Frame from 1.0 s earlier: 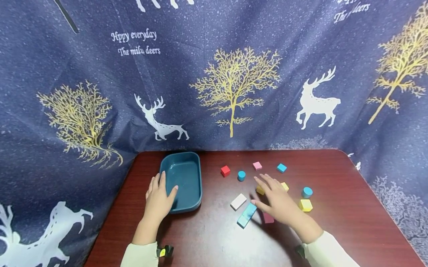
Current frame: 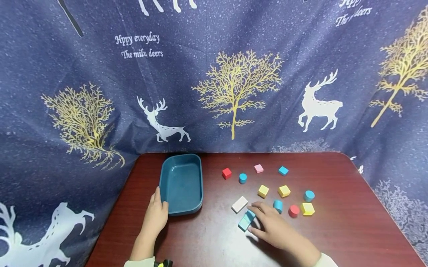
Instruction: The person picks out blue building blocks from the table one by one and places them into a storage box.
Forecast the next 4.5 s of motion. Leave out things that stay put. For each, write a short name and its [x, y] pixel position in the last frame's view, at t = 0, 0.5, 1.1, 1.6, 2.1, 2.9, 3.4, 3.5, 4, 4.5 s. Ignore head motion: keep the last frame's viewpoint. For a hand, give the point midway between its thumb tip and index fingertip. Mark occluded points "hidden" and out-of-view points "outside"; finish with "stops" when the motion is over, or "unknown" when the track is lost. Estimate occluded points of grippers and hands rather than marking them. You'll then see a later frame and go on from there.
long blue rectangular block: [247, 220] [247, 220] [245, 221] [245, 221] [244, 221] [239, 217] [232, 213] [230, 212] [224, 208] [217, 205]
right hand: [248, 218] [245, 221] [245, 221] [244, 221] [244, 223] [238, 219] [230, 214] [229, 213] [222, 209] [215, 206]

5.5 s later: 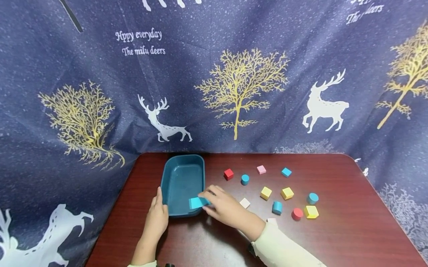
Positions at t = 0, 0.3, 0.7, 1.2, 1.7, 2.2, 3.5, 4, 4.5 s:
long blue rectangular block: [200, 202] [195, 201] [189, 200] [185, 200] [183, 201] [182, 201] [182, 205] stops
right hand: [199, 202] [194, 202] [188, 202] [184, 202] [184, 203] [183, 204] [183, 207] [182, 206] [180, 202]

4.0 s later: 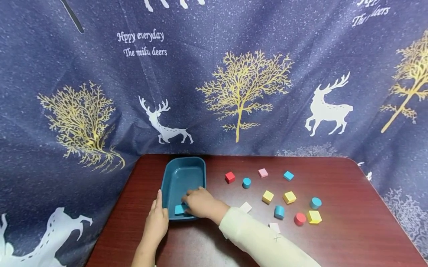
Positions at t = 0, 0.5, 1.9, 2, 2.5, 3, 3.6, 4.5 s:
right hand: [183, 209] [181, 205] [186, 187] [189, 185] [200, 181] [213, 177] [225, 177] [237, 183]

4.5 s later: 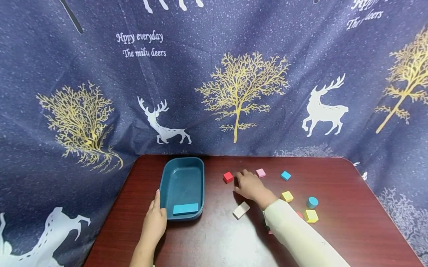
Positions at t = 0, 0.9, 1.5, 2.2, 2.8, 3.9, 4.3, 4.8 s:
small blue cylinder block: hidden hidden hidden [238, 179] [234, 178] [219, 177] [211, 179] [198, 184]
right hand: [235, 183] [241, 184] [241, 183] [238, 179] [231, 178] [216, 176] [208, 177] [195, 185]

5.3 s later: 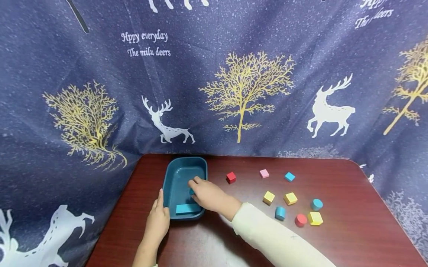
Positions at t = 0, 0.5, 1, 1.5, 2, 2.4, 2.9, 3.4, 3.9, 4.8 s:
small blue cylinder block: [192, 192] [186, 197] [181, 201] [180, 199] stops
right hand: [189, 193] [184, 197] [179, 200] [178, 199] [177, 196] [176, 196] [177, 197] [174, 195] [173, 191] [175, 187]

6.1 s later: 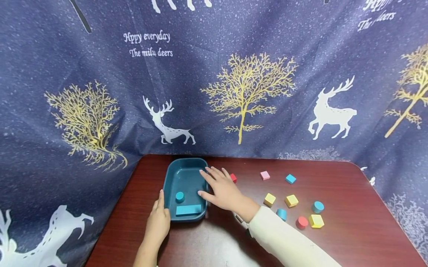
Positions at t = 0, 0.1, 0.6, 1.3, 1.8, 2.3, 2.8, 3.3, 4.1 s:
right hand: [198, 182] [201, 182] [213, 185] [234, 186] [253, 188] [267, 194] [273, 199] [274, 210] [280, 215]

